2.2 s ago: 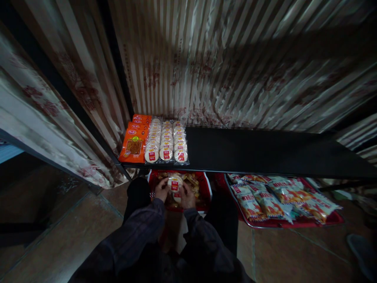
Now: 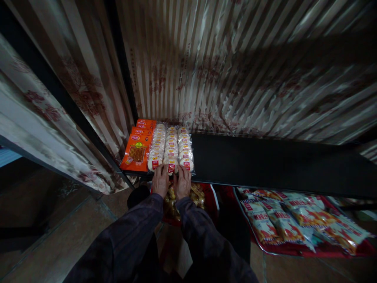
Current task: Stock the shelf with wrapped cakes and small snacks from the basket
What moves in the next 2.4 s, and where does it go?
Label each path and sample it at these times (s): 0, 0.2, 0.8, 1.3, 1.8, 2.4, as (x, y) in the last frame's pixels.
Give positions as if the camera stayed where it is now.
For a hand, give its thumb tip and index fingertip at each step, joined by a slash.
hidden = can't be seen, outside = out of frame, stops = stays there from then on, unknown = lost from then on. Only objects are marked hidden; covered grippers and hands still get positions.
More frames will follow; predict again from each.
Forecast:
right hand: (177, 174)/(176, 165) (177, 174)/(176, 166) (185, 166)/(188, 158) (182, 161)/(184, 153) (182, 161)/(184, 153) (187, 162)/(188, 154)

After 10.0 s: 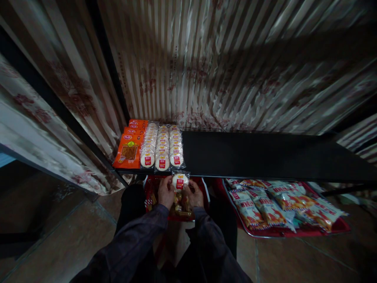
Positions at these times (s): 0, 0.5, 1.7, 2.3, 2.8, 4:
round white wrapped cake with red label: (180, 182) (180, 169) (179, 161) (179, 161) (177, 157) (177, 157)
left hand: (171, 187)/(173, 178) (172, 177)/(174, 169) (178, 178)/(180, 167) (173, 177)/(177, 164) (170, 173)/(170, 161) (169, 171)/(169, 160)
right hand: (184, 184)/(185, 181) (186, 171)/(186, 169) (184, 164)/(185, 161) (183, 163)/(181, 159) (177, 159)/(179, 151) (175, 159)/(176, 151)

